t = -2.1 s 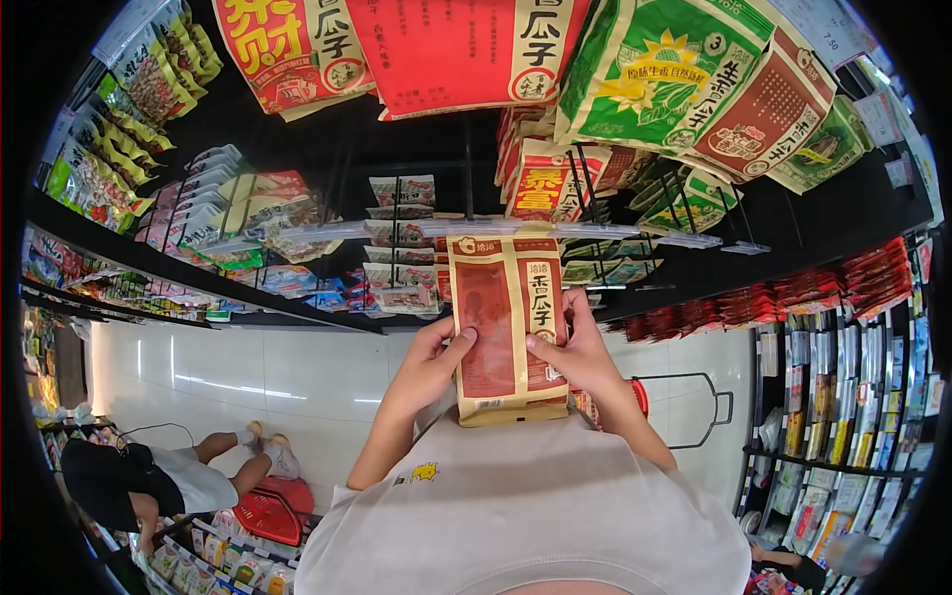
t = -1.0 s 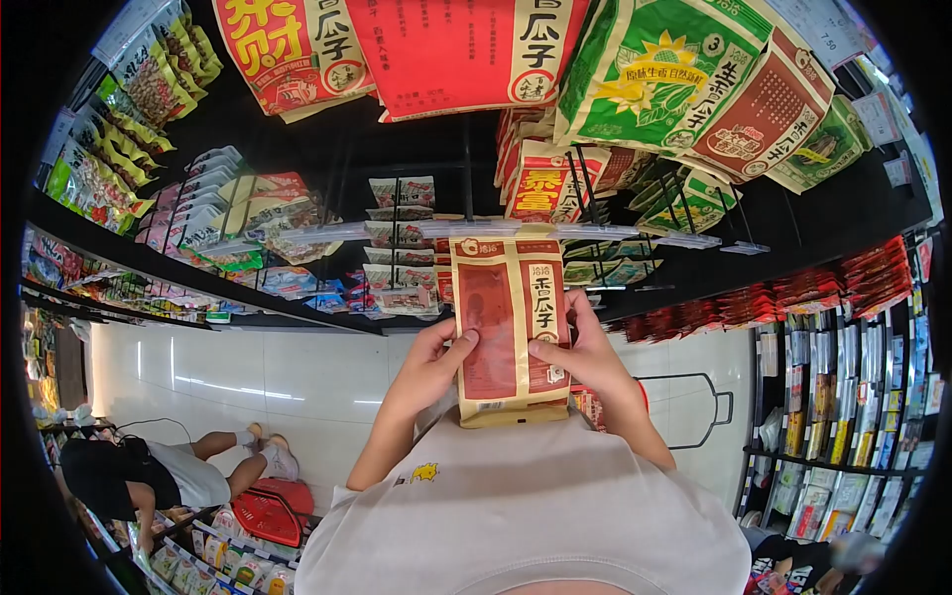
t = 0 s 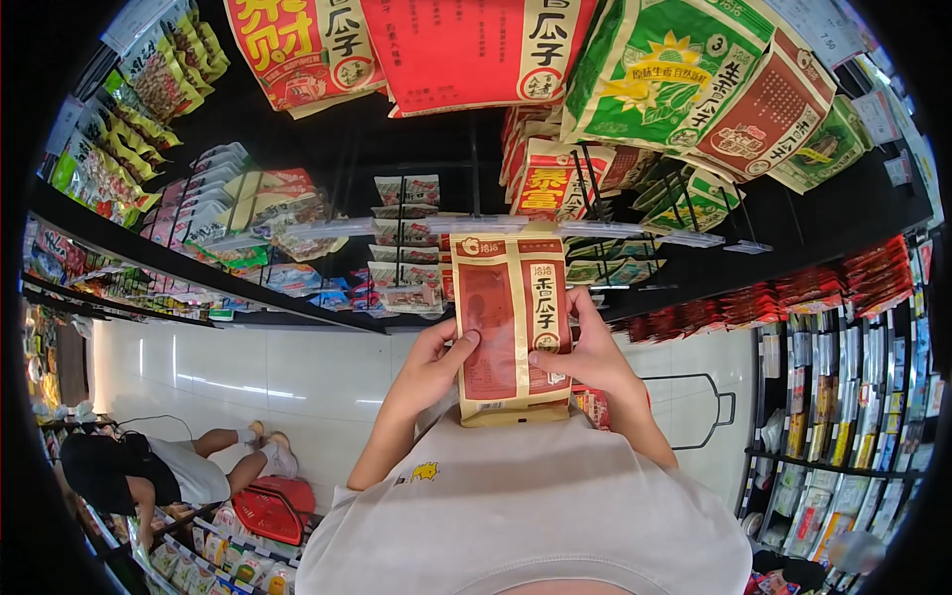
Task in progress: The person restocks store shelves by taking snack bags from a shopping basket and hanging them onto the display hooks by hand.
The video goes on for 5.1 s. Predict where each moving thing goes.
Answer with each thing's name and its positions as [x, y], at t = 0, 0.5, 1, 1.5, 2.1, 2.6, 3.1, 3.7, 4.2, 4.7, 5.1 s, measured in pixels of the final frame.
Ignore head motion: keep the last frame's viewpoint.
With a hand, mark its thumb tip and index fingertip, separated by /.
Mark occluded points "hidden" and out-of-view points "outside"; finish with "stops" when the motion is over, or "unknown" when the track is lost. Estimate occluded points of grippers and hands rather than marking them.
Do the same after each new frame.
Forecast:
left hand: [475, 335]/[487, 336] [474, 335]/[485, 337] [473, 334]/[485, 336] [477, 343]/[484, 336] [484, 350]/[492, 327] [515, 367]/[467, 288] [516, 370]/[471, 286] [517, 373]/[471, 291] [517, 375]/[474, 293] [525, 375]/[485, 293] [508, 359]/[460, 299]

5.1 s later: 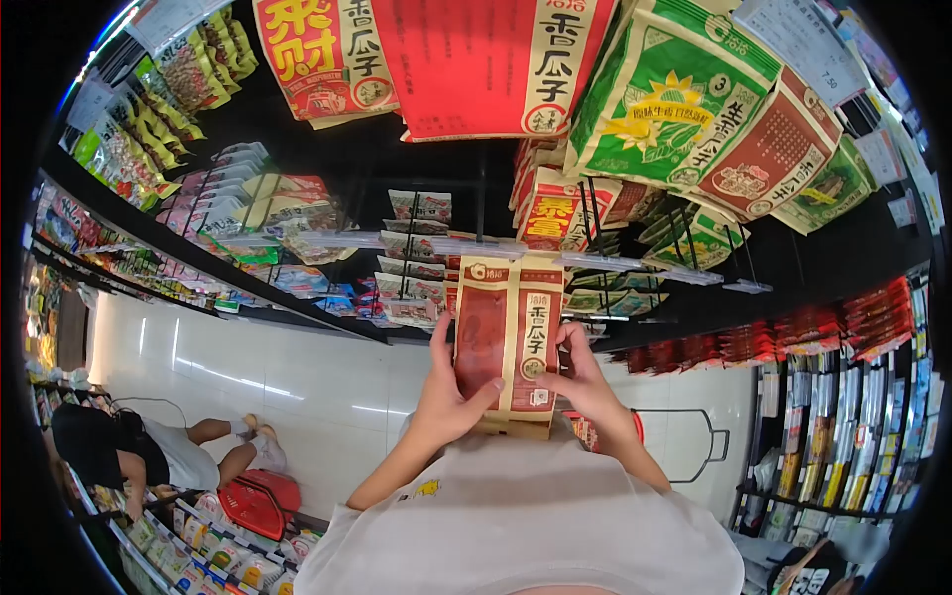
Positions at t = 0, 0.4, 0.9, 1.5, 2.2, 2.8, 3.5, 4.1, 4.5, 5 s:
brown sunflower seed bag: [507, 339] [479, 353] [469, 350] [410, 349] [407, 365] [413, 385] [435, 389] [505, 420] [549, 432] [603, 434]
left hand: [498, 380]/[458, 318] [460, 372]/[446, 348] [442, 358]/[436, 337] [376, 315]/[386, 305] [232, 275]/[204, 275] [241, 255]/[242, 263] stops
right hand: [535, 376]/[557, 343] [513, 367]/[529, 340] [511, 348]/[503, 325] [432, 358]/[444, 334] [434, 370]/[425, 361] [442, 393]/[425, 380] [465, 398]/[444, 384] [538, 428]/[511, 417] [574, 443]/[551, 437] [626, 442]/[612, 426]

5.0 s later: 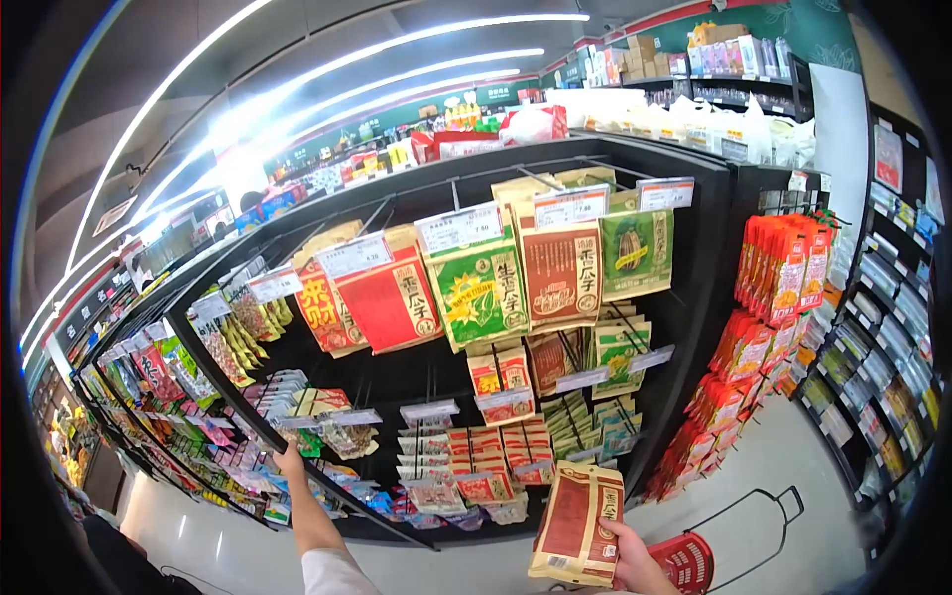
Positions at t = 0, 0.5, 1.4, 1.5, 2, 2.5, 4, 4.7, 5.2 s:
brown sunflower seed bag: [579, 524] [548, 534] [555, 532] [555, 542] [528, 546] [494, 520] [378, 477] [439, 477] [426, 468]
left hand: [293, 440]/[291, 445] [293, 440]/[289, 441] [511, 540]/[517, 528] [509, 546]/[517, 533] [502, 551]/[503, 541] [477, 535]/[455, 514] [346, 479]/[355, 467] [420, 481]/[434, 477] [390, 465]/[426, 461]
right hand: [601, 523]/[588, 517] [572, 537]/[561, 527] [583, 533]/[585, 509] [578, 542]/[585, 519] [549, 535]/[544, 534] [528, 499]/[516, 504] [412, 463]/[405, 464] [437, 459]/[431, 476] [420, 476]/[426, 479]

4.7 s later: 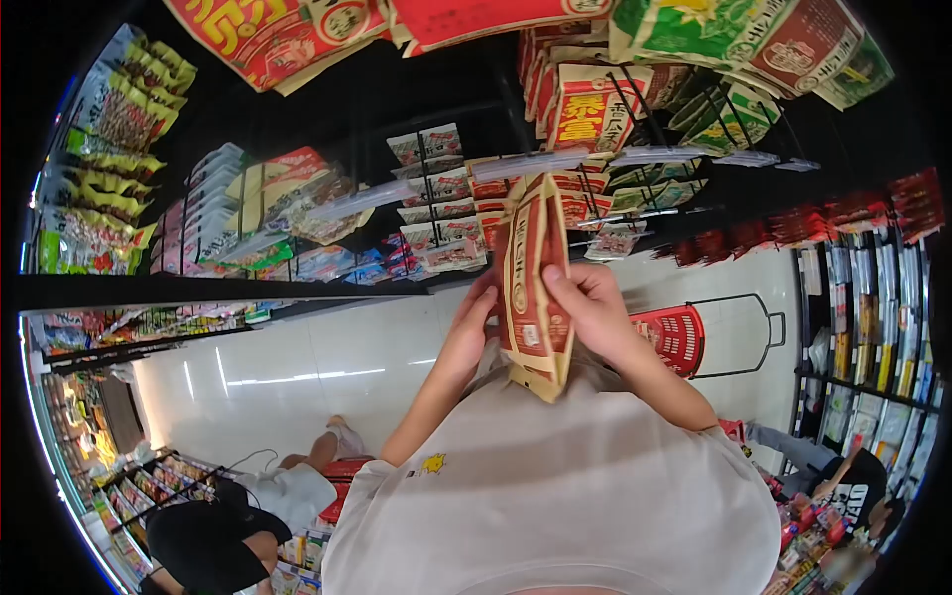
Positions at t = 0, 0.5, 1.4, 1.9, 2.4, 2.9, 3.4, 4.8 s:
brown sunflower seed bag: [534, 286] [506, 271] [502, 260] [501, 264] [507, 271] stops
left hand: [491, 289]/[499, 268] [433, 270]/[491, 247] [438, 281]/[467, 269] [449, 282]/[471, 277] [448, 292]/[486, 296] [447, 286]/[475, 278] [459, 289]/[466, 268] [455, 290]/[464, 270]
right hand: [550, 269]/[534, 296] [513, 299]/[522, 301] [537, 258]/[557, 232] [540, 265]/[562, 238] [545, 271]/[565, 244] [545, 278]/[568, 245] [540, 283]/[563, 246] [540, 287]/[562, 252]

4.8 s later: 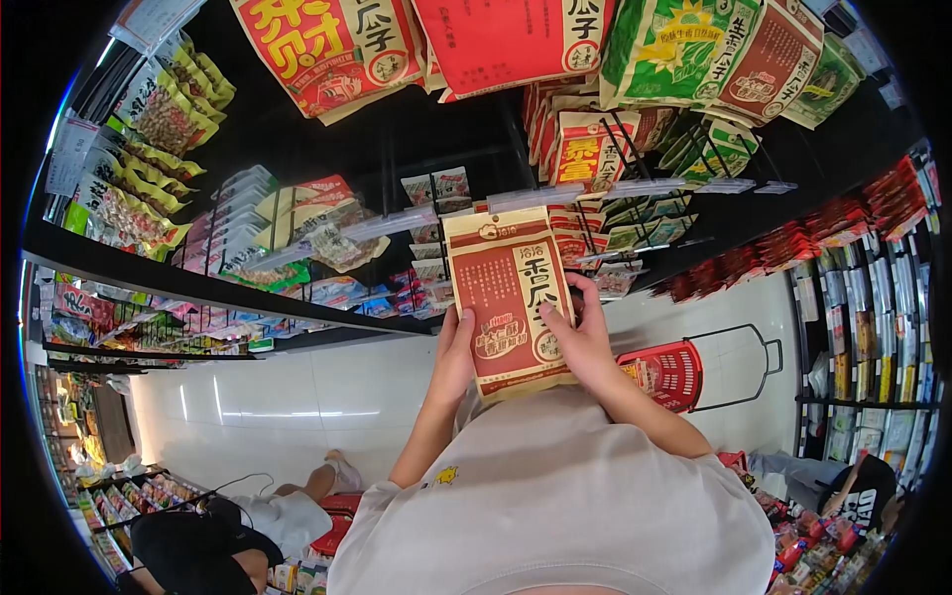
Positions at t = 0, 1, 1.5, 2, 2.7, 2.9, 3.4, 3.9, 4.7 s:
brown sunflower seed bag: [510, 300] [595, 312] [674, 231] [672, 220] [675, 198] [658, 172] [653, 162] [660, 157] [660, 157]
left hand: [468, 308]/[476, 294] [585, 304]/[567, 286] [657, 240]/[630, 216] [666, 226]/[635, 210] [667, 210]/[642, 193] [660, 177]/[635, 165] [658, 174]/[638, 167] [617, 263]/[612, 248] [559, 417]/[537, 405]
right hand: [544, 307]/[563, 277] [628, 308]/[618, 306] [710, 219]/[703, 215] [707, 203]/[700, 198] [707, 189]/[703, 193] [688, 161]/[681, 166] [678, 273]/[675, 272] [630, 462]/[629, 467] [637, 398]/[636, 402]

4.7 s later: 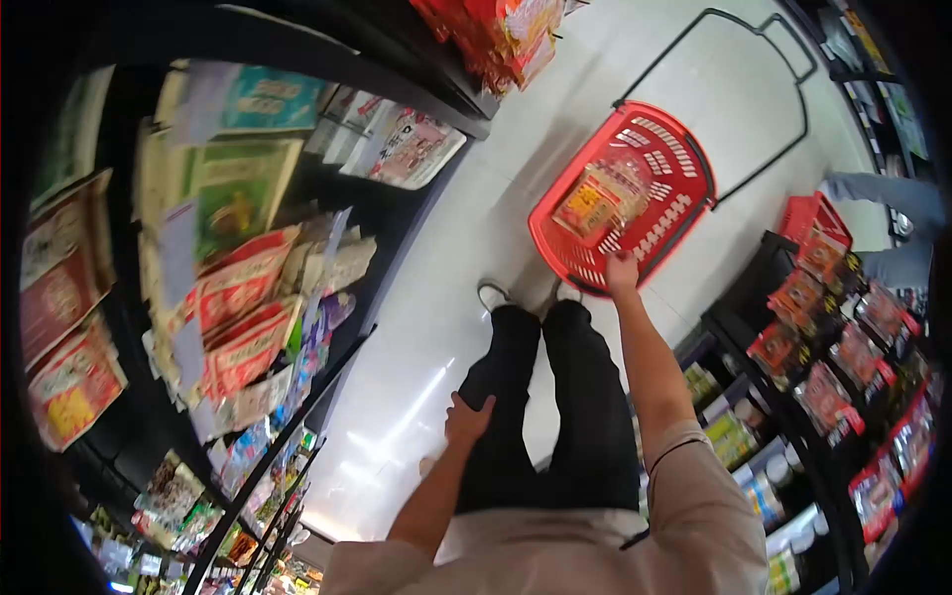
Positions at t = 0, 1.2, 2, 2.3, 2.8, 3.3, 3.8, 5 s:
red and yellow sunflower seed bag: [589, 207] [420, 440] [105, 459] [100, 439] [76, 415] stops
clear bag of nuts: [625, 187] [625, 187] [625, 187] [625, 187] [625, 187] [625, 187] [625, 187] [611, 263]
left hand: [489, 399]/[459, 393] [367, 522]/[314, 489] [111, 531]/[110, 510] [107, 510]/[104, 483] [84, 483]/[84, 467] unknown
right hand: [610, 251]/[615, 254] [450, 512]/[444, 497] [94, 507]/[86, 493] unknown

